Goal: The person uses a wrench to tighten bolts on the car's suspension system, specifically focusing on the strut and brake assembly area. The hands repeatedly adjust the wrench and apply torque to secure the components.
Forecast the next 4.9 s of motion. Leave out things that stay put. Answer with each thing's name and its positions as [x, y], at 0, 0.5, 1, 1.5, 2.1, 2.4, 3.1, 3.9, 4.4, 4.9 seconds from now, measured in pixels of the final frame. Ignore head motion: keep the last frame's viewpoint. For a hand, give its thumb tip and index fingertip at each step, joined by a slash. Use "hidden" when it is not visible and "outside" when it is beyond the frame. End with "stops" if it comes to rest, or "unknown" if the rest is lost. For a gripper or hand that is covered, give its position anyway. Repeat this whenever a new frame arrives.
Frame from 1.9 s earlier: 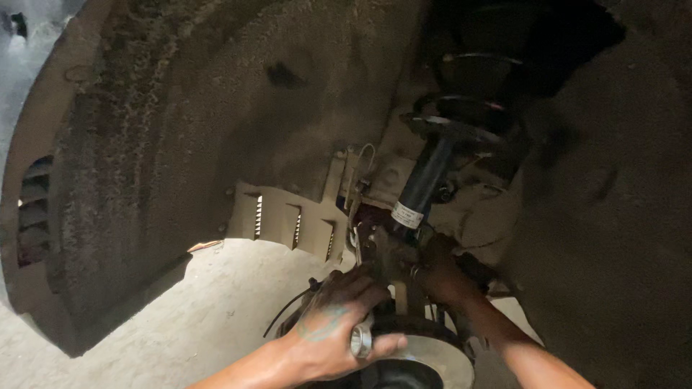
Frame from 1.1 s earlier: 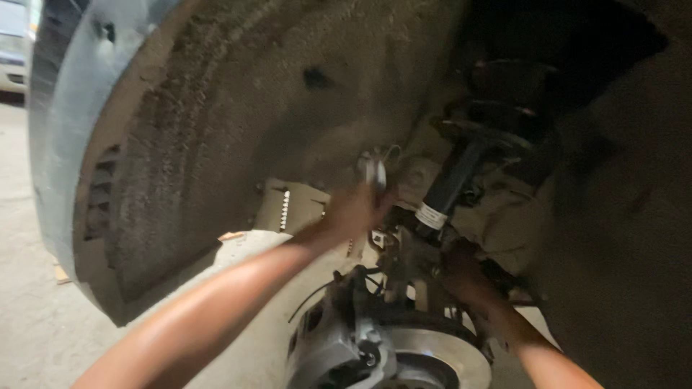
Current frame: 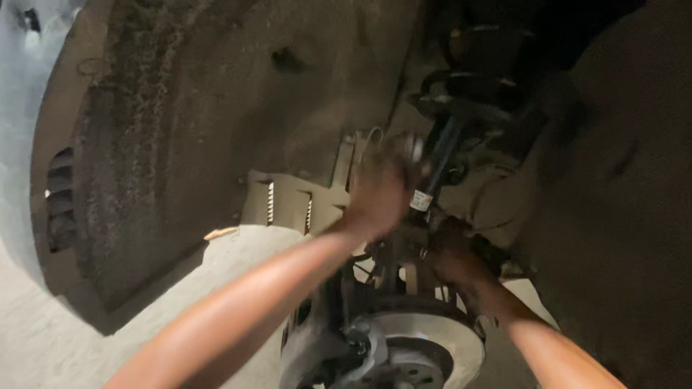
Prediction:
silver offset ring wrench: [398, 173] [362, 297] [416, 208] [372, 173] [399, 216] [377, 289] [351, 237] [350, 199] [378, 167] [369, 161]
left hand: [426, 167]/[405, 179] [400, 338]/[389, 263] [413, 224]/[425, 212] [394, 179]/[384, 144] [403, 232]/[397, 207] [409, 315]/[408, 271] [372, 232]/[371, 221] [360, 202]/[353, 201] [388, 171]/[374, 164] [383, 154]/[367, 145]
right hand: [425, 248]/[437, 246] [421, 251]/[433, 249] [422, 246]/[435, 242] [421, 249]/[434, 247] [409, 253]/[435, 244] [420, 249]/[429, 240] [425, 247]/[438, 236] [412, 251]/[424, 253] [410, 248]/[416, 249] [413, 251]/[417, 240]

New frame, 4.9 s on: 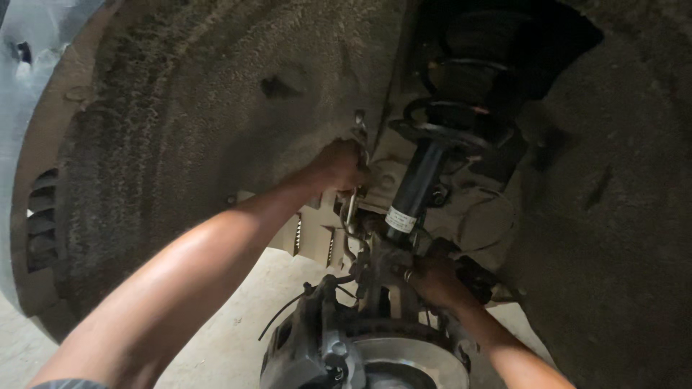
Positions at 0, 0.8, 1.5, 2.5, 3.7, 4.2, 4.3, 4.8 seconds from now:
silver offset ring wrench: [356, 182] [358, 185] [367, 279] [344, 233] [363, 184] [357, 181] [346, 180] [376, 176]
left hand: [370, 175]/[355, 166] [374, 170]/[354, 174] [391, 310]/[372, 245] [360, 236]/[360, 220] [385, 180]/[367, 174] [378, 185]/[371, 179] [365, 178]/[353, 162] [392, 179]/[385, 171]
right hand: [401, 273]/[406, 262] [398, 271]/[404, 265] [402, 271]/[408, 270] [404, 270]/[419, 271] [400, 271]/[405, 262] [401, 272]/[411, 262] [402, 269]/[414, 268] [403, 274]/[406, 264]

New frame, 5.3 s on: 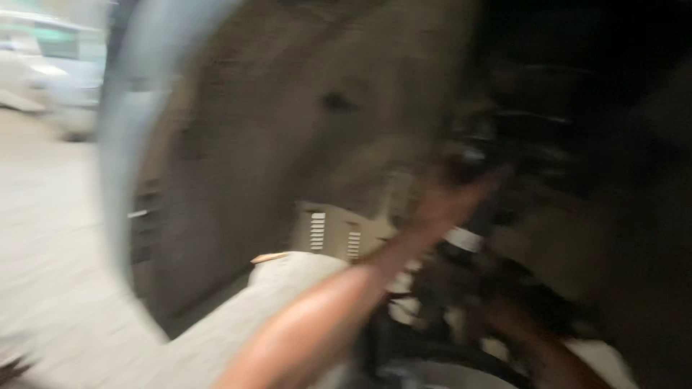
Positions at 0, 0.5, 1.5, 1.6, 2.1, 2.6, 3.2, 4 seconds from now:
silver offset ring wrench: [454, 178] [412, 352] [400, 189] [400, 186] [409, 192] [430, 207] [468, 226] [426, 321]
left hand: [492, 178]/[458, 160] [442, 374]/[436, 368] [406, 206]/[400, 172] [406, 198]/[403, 171] [421, 187]/[418, 177] [436, 211]/[431, 181] [473, 253]/[461, 207] [474, 354]/[447, 303]
right hand: [459, 287]/[476, 282] [466, 292]/[480, 294] [474, 303]/[484, 298] [465, 297]/[478, 285] [458, 297]/[461, 289] [456, 295]/[465, 293] [466, 293]/[475, 285] [475, 299]/[482, 288]

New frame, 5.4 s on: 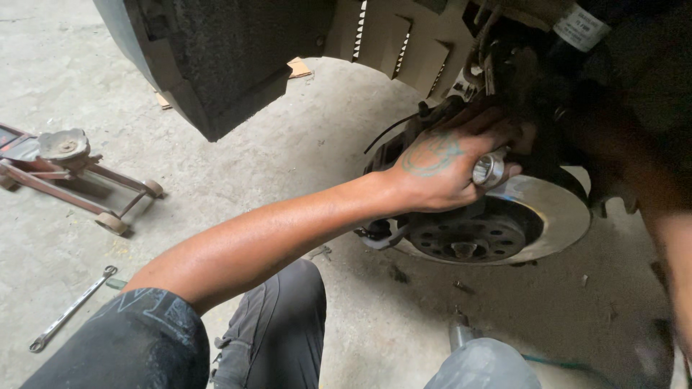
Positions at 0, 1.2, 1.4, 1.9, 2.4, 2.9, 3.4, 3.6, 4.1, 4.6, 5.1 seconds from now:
silver offset ring wrench: [487, 151] [576, 48] [582, 54] [515, 90] [486, 86] outside outside outside outside outside outside
left hand: [516, 175]/[520, 135] [572, 58]/[598, 4] [579, 61]/[606, 14] [512, 72]/[511, 59] [498, 75]/[498, 58] outside outside outside outside outside outside
right hand: [558, 105]/[574, 95] [552, 100]/[568, 92] [553, 102]/[569, 95] [555, 106]/[572, 100] [558, 107]/[575, 102] [546, 111]/[561, 109] [549, 113]/[552, 115] [554, 110]/[558, 109] [545, 107]/[572, 100] [535, 105]/[556, 105] [533, 111]/[563, 123]

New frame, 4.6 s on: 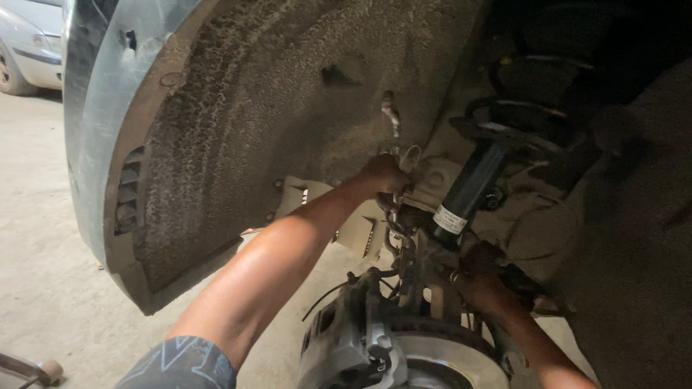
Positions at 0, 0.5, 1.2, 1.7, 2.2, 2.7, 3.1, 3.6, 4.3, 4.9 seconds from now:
silver offset ring wrench: [396, 164] [446, 167] [402, 291] [411, 174] [424, 155] [405, 168] [404, 178] [424, 259] [402, 165] [410, 160]
left hand: [407, 183]/[400, 185] [479, 175]/[455, 154] [420, 306]/[432, 287] [433, 168]/[424, 156] [442, 140]/[436, 124] [422, 155]/[416, 139] [419, 143]/[416, 130] [435, 281]/[428, 252] [425, 156]/[419, 145] [431, 143]/[416, 137]
right hand: [443, 268]/[459, 267] [443, 273]/[469, 281] [438, 278]/[455, 258] [441, 271]/[449, 265] [435, 269]/[436, 264] [441, 270]/[448, 268] [437, 267]/[439, 260] [425, 267]/[442, 262] [450, 278]/[461, 273] [438, 272]/[444, 249]

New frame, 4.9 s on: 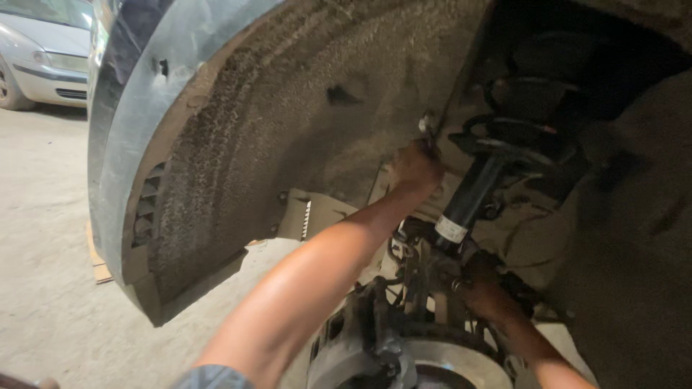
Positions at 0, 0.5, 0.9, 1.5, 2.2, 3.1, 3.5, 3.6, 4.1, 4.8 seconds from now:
silver offset ring wrench: [417, 171] [454, 195] [441, 296] [403, 201] [423, 193] [406, 190] [402, 190] [407, 191] [402, 182] [428, 200]
left hand: [438, 154]/[423, 149] [471, 206]/[462, 215] [477, 339]/[451, 341] [425, 177]/[423, 195] [455, 159]/[446, 182] [438, 151]/[435, 171] [424, 150]/[423, 165] [430, 145]/[428, 166] [420, 126]/[418, 154] [463, 160]/[466, 172]
right hand: [447, 279]/[451, 257] [457, 289]/[470, 283] [454, 282]/[472, 271] [454, 278]/[456, 283] [454, 281]/[452, 279] [455, 281]/[448, 274] [454, 280]/[451, 271] [460, 284]/[452, 277] [452, 278]/[442, 276] [451, 283]/[444, 276]

